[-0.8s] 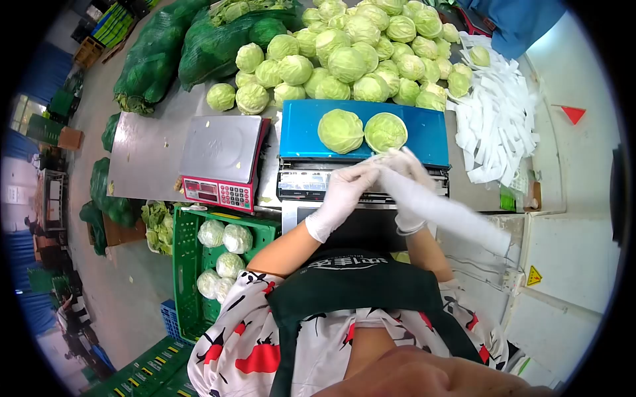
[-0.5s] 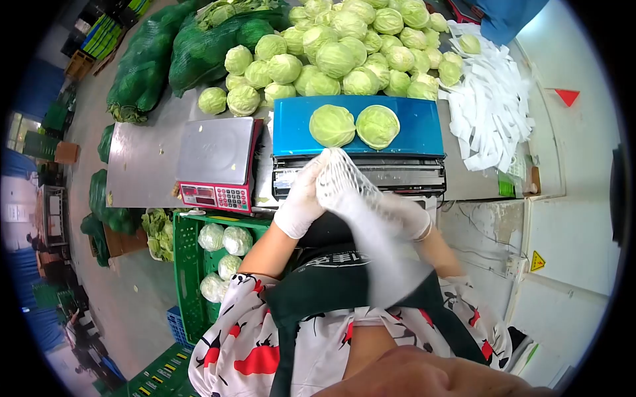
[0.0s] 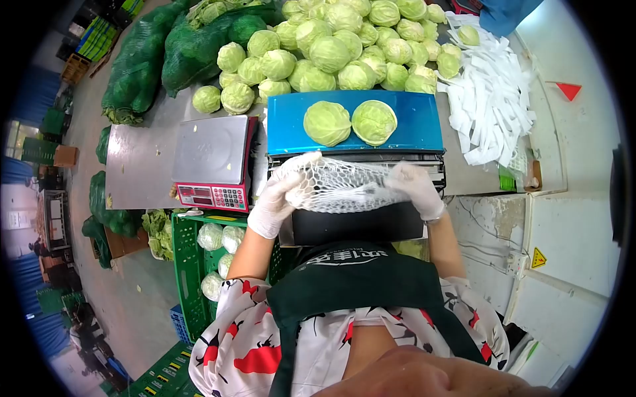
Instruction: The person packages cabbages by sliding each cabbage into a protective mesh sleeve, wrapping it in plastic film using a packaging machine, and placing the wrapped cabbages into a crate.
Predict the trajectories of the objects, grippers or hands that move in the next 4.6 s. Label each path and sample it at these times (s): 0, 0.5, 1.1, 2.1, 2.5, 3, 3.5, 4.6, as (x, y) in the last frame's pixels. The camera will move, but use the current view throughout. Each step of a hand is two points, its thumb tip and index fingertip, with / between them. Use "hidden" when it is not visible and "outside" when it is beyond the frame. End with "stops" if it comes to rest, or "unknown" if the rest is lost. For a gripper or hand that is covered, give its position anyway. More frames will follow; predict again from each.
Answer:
white foam mesh sleeve: (346, 187) (349, 117) (369, 122) (362, 121) (362, 121) (360, 129) (364, 222) (377, 243)
green cabbage: (327, 123) (327, 123) (345, 131) (339, 130) (339, 130) (335, 128) (342, 224) (356, 253)
green cabbage: (374, 122) (374, 122) (387, 124) (384, 131) (384, 131) (381, 132) (384, 222) (400, 231)
clear plastic wrap film: hidden hidden hidden (354, 172) (361, 119) (360, 137) (362, 220) (366, 247)
left hand: (293, 167)/(317, 157) (305, 97)/(312, 113) (343, 111)/(317, 83) (309, 175)/(298, 159) (319, 154)/(300, 97) (330, 132)/(325, 116) (335, 213)/(339, 227) (332, 231)/(341, 230)
right hand: (398, 169)/(396, 171) (388, 98)/(390, 109) (407, 129)/(400, 94) (410, 165)/(415, 158) (440, 153)/(441, 117) (393, 119)/(380, 117) (391, 204)/(376, 213) (383, 218)/(367, 222)

